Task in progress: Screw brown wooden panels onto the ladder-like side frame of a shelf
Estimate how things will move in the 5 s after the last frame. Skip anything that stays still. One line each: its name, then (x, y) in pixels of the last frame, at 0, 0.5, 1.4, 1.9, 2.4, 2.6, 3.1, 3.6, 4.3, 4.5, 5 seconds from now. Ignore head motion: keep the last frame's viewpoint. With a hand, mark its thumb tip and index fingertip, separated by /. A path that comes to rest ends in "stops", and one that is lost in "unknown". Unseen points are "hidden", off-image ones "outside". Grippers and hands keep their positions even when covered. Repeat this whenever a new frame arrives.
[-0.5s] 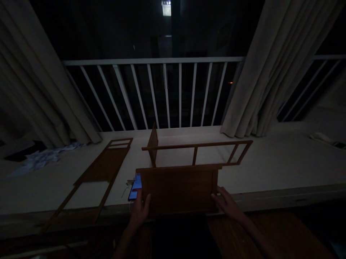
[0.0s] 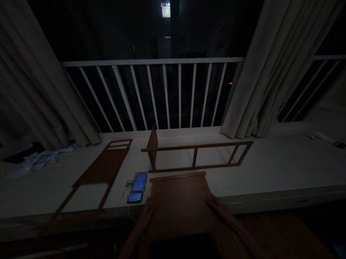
left hand: (155, 201)/(153, 197) (161, 204)/(157, 198) (161, 203)/(156, 197) (161, 202)/(158, 196) (160, 203)/(158, 197) (161, 203)/(158, 198) (160, 205)/(158, 199) (161, 206)/(157, 203) (161, 204)/(156, 205) (158, 203)/(155, 205) (147, 215)/(157, 203)
right hand: (209, 200)/(205, 195) (208, 201)/(204, 194) (206, 200)/(203, 195) (206, 202)/(203, 195) (205, 203)/(202, 197) (206, 204)/(202, 198) (206, 205)/(203, 198) (205, 203)/(202, 199) (205, 204)/(203, 199) (206, 202)/(205, 201) (218, 205)/(210, 195)

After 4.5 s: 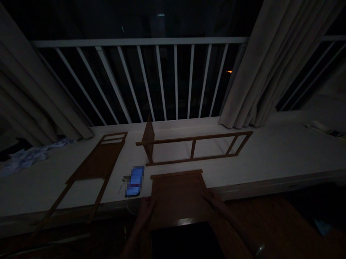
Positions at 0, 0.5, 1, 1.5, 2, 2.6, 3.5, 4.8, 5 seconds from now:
brown wooden shelf panel: (178, 197) (179, 198) (179, 197) (180, 198) (184, 197) (182, 195) (176, 206) (178, 198) (179, 197)
left hand: (155, 198)/(152, 199) (145, 209)/(155, 197) (148, 207)/(158, 196) (171, 224)/(174, 204) (178, 222)/(185, 205) (168, 224)/(179, 206) (157, 205)/(159, 200) (165, 190)/(164, 189) (165, 190)/(164, 190)
right hand: (205, 194)/(203, 192) (216, 196)/(208, 187) (212, 195)/(201, 189) (213, 197)/(202, 191) (214, 195)/(204, 190) (211, 182)/(211, 168) (197, 195)/(192, 191) (195, 189)/(192, 189) (195, 189)/(192, 188)

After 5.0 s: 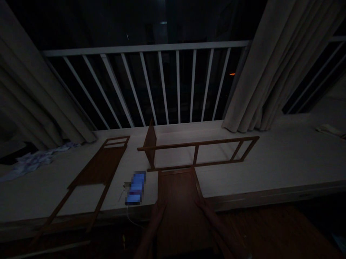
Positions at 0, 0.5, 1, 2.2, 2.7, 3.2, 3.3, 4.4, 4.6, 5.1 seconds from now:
brown wooden shelf panel: (181, 208) (179, 207) (178, 198) (177, 191) (177, 190) (177, 191) (177, 191) (177, 192) (178, 192) (178, 202)
left hand: (166, 200)/(166, 199) (164, 197)/(165, 198) (156, 196)/(160, 195) (163, 194)/(162, 191) (164, 195)/(163, 192) (164, 195)/(163, 193) (164, 196)/(163, 193) (164, 196)/(163, 193) (164, 197)/(163, 193) (165, 208)/(162, 203)
right hand: (198, 200)/(195, 197) (198, 198)/(194, 197) (195, 189)/(191, 188) (192, 183)/(188, 181) (192, 183)/(188, 182) (192, 184)/(189, 183) (192, 184)/(190, 182) (192, 185)/(189, 182) (193, 185)/(189, 183) (195, 192)/(191, 188)

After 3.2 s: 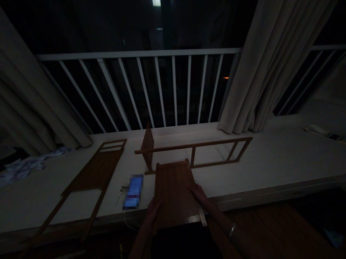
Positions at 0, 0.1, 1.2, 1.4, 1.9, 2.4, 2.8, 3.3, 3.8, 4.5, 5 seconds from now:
brown wooden shelf panel: (176, 193) (175, 193) (175, 194) (176, 194) (176, 203) (186, 188) (177, 189) (177, 201) (174, 198) (177, 208) (183, 215)
left hand: (163, 198)/(161, 196) (163, 198)/(162, 195) (163, 199)/(161, 196) (162, 199)/(161, 196) (164, 211)/(161, 206) (167, 206)/(160, 198) (179, 231)/(175, 197) (177, 216)/(177, 211) (170, 217)/(172, 213) (166, 235)/(165, 231) unknown
right hand: (190, 186)/(187, 184) (190, 185)/(188, 184) (190, 186)/(187, 184) (190, 186)/(187, 185) (193, 193)/(189, 190) (206, 199)/(204, 189) (203, 213)/(192, 201) (190, 220)/(179, 213) (198, 239)/(189, 209) (210, 209)/(203, 208) (220, 207)/(208, 207)

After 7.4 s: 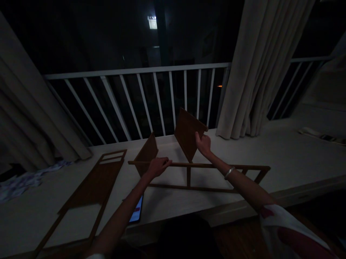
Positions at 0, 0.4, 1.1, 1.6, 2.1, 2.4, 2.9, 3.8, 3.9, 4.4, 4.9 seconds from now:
brown wooden shelf panel: (189, 134) (184, 140) (185, 151) (184, 157) (185, 156) stops
left hand: (171, 161)/(168, 164) (175, 132)/(179, 139) unknown
right hand: (197, 133)/(197, 139) (189, 139)/(191, 143) (182, 151)/(187, 150) (186, 162)/(186, 156) (191, 156)/(189, 155) (190, 148)/(190, 147) (190, 151)/(184, 143) (190, 151)/(185, 145) (189, 151)/(185, 145) (187, 147)/(186, 147) (186, 146)/(186, 146)

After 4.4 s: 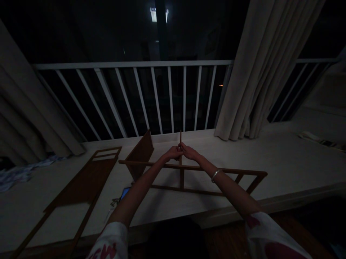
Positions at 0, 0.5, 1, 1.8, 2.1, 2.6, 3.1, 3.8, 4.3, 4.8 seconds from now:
small metal screw: hidden hidden hidden hidden hidden hidden hidden (116, 183) (172, 176) (181, 172)
left hand: (185, 154)/(181, 154) (185, 153)/(181, 152) (185, 154)/(183, 154) (138, 154)/(136, 151) (113, 185)/(112, 182) (115, 202)/(117, 199) (118, 200)/(120, 199) (118, 184)/(120, 179) (167, 181)/(172, 178) (177, 179)/(182, 176)

